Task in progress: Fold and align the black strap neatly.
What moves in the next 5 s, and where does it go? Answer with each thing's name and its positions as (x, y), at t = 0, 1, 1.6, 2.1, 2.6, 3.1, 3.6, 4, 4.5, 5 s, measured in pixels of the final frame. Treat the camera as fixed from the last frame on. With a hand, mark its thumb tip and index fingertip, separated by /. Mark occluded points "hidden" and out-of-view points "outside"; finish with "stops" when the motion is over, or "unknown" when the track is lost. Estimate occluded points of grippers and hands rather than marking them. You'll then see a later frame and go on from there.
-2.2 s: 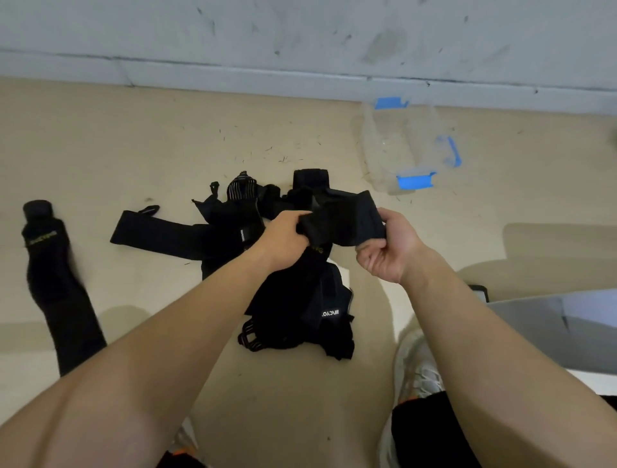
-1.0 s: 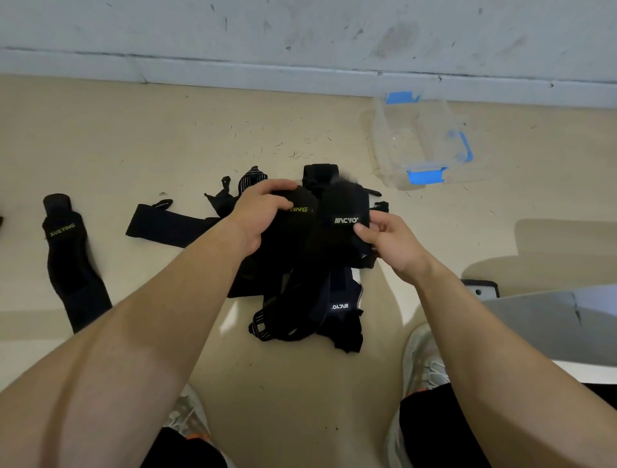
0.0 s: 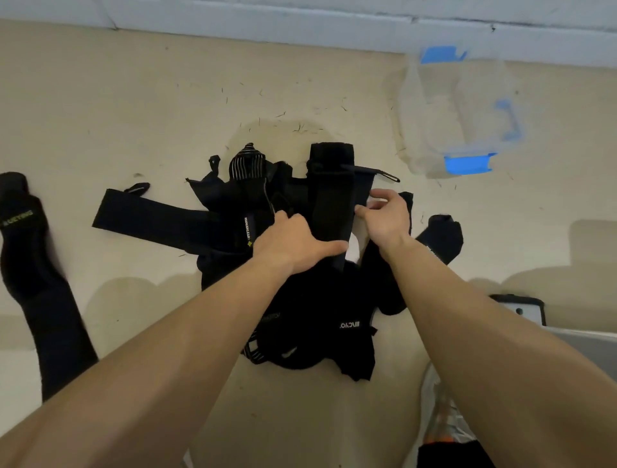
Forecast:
black XUEYING wrist strap: hidden hidden (281, 163) (270, 233) (266, 221) (285, 255) (276, 241) (248, 231) (280, 279) hidden
black XTEP wrist strap: (333, 193) (388, 153) (356, 161) (333, 183) (328, 152) (316, 160) (345, 211) (405, 244) (393, 272) (417, 311)
black XTEP wrist strap with thumb loop: hidden hidden hidden hidden hidden hidden hidden (309, 244) (309, 244) (338, 242)
left hand: (346, 241)/(303, 228) (315, 215)/(293, 182) (339, 177)/(301, 134) (317, 107)/(321, 121) (271, 123)/(297, 169) (328, 175)/(315, 170) (286, 163)/(297, 167) (223, 178)/(239, 167) (284, 259)/(275, 263) (326, 275)/(293, 244)
right hand: (358, 209)/(371, 197) (440, 106)/(424, 110) (398, 111)/(373, 106) (379, 177)/(347, 172) (366, 137)/(366, 132) (354, 158)/(347, 126) (381, 148)/(385, 172) (444, 190)/(459, 209) (356, 268)/(380, 225) (365, 221)/(357, 225)

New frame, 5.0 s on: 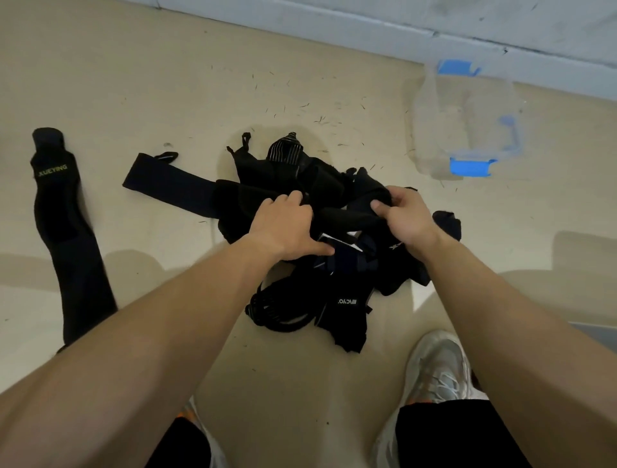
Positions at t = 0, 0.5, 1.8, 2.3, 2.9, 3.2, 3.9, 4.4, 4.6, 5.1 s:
black XUEYING wrist strap: hidden hidden (239, 171) (279, 262) (271, 287) (245, 296) (276, 248) (263, 241) (268, 245) (282, 234)
black XTEP wrist strap with thumb loop: (359, 205) (369, 202) (328, 147) (341, 148) (338, 146) (368, 155) (392, 200) stops
left hand: (336, 246)/(307, 219) (360, 221)/(338, 214) (212, 88)/(242, 119) (313, 181)/(294, 180) (329, 209)/(286, 197) (275, 202)/(248, 208) (250, 207)/(237, 227) (237, 202)/(236, 224) (236, 200)/(238, 221) (256, 236)/(249, 213)
right hand: (375, 204)/(368, 207) (382, 196)/(376, 197) (356, 134)/(347, 153) (352, 85)/(345, 86) (360, 105)/(349, 100) (428, 117)/(427, 82) (298, 239)/(288, 224) (275, 252)/(283, 219) (275, 243)/(292, 229) (293, 201)/(300, 212)

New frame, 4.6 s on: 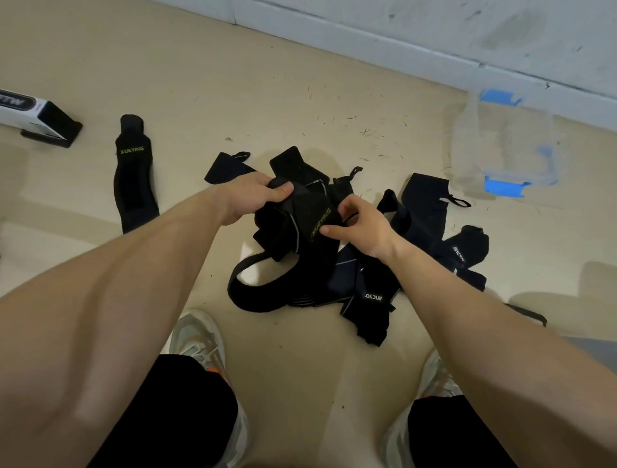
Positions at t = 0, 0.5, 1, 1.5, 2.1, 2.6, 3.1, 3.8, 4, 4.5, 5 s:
black XUEYING wrist strap: (314, 230) (328, 222) (368, 191) outside outside hidden outside outside outside outside (148, 102)
black XUEYING wrist strap: hidden (280, 236) (273, 224) (279, 90) (375, 21) outside (376, 15) (389, 78) (377, 79) (305, 73) (175, 135)
left hand: (294, 187)/(292, 206) (306, 221)/(300, 201) (285, 184)/(296, 186) (315, 6)/outside outside outside outside outside outside outside outside
right hand: (321, 229)/(336, 219) (343, 193)/(349, 203) (370, 156)/(374, 147) outside outside outside outside outside outside (340, 53)/(317, 105) (201, 180)/(207, 199)

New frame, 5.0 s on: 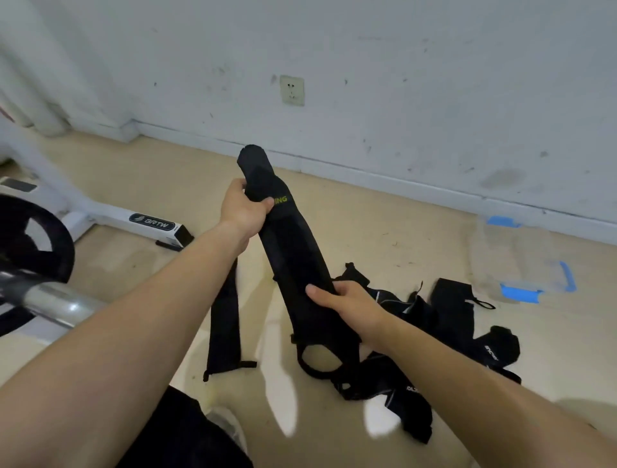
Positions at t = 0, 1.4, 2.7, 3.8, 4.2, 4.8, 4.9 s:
black XUEYING wrist strap: (294, 256) (251, 271) (263, 274) stops
black XUEYING wrist strap: (289, 262) (251, 276) hidden hidden hidden hidden hidden
black JINCYO wrist strap: (410, 400) (410, 400) (410, 400) (404, 346) (397, 296) (387, 299) (387, 302)
left hand: (271, 198)/(257, 184) (264, 303)/(257, 279) (383, 385)/(384, 357) (409, 327)/(415, 327) (405, 262)/(402, 283) (391, 257)/(389, 247) (386, 274)/(386, 252)
right hand: (307, 288)/(303, 297) (259, 344)/(258, 335) (440, 396)/(434, 393) (422, 331)/(407, 315) (412, 289)/(417, 303) (400, 283)/(401, 290) (410, 296)/(407, 311)

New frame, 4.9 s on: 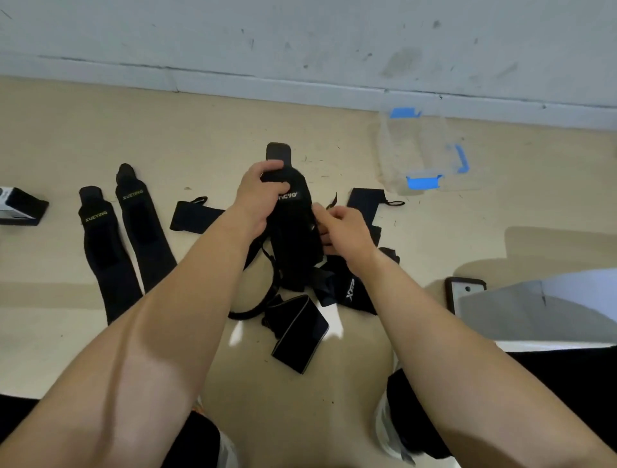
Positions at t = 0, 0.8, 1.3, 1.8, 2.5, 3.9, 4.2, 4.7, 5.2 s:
black JINCYO wrist strap: (389, 258) (386, 257) (385, 216) (429, 64) (346, 82) (302, 55) (306, 64) (309, 74) (315, 91)
black JINCYO wrist strap: (292, 220) (317, 246) (314, 230) (274, 161) (255, 144) (237, 165) (234, 169) (248, 166) (247, 185)
black XTEP wrist strap: (351, 290) (351, 290) (374, 259) (388, 220) (341, 280) stops
left hand: (286, 188)/(283, 162) (321, 227)/(317, 216) (323, 199)/(321, 188) (274, 92)/(287, 65) (245, 45)/(255, 20) (269, 70)/(271, 54) (272, 82)/(273, 53) (279, 73)/(268, 43) (289, 112)/(295, 75)
right hand: (314, 206)/(315, 224) (382, 260)/(382, 259) (377, 210)/(378, 196) (397, 49)/(383, 26) (324, 76)/(296, 38) (325, 7)/(333, 4) (348, 15)/outside (318, 8)/outside (339, 16)/outside

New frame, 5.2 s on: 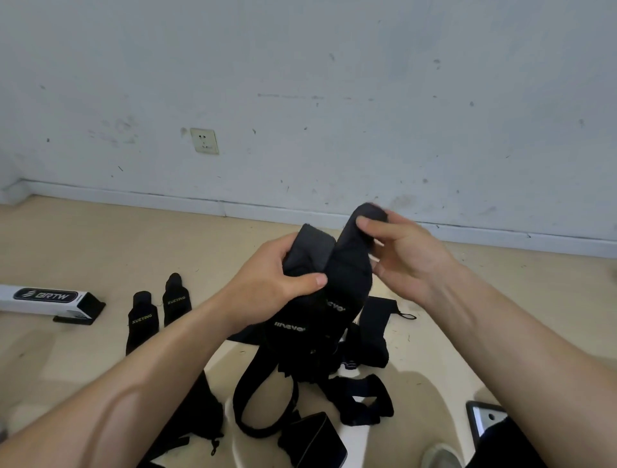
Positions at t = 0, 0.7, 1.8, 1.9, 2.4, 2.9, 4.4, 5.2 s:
black JINCYO wrist strap: (342, 290) (348, 338) (318, 319) (317, 314) (320, 314) (321, 316) (232, 335) (205, 322)
black JINCYO wrist strap: (294, 323) (307, 305) (294, 291) (299, 305) (306, 315) (309, 319) (227, 340) (204, 324)
left hand: (323, 277)/(328, 258) (314, 238)/(328, 233) (289, 227)/(313, 228) (304, 232)/(326, 236) (314, 235)/(340, 237) (319, 235)/(344, 244) (201, 278)/(194, 265) (215, 331)/(213, 320)
right hand: (353, 226)/(354, 211) (326, 243)/(330, 228) (316, 241)/(321, 230) (317, 239)/(321, 228) (319, 231)/(325, 225) (320, 232)/(325, 226) (237, 358)/(238, 372) (217, 365)/(216, 351)

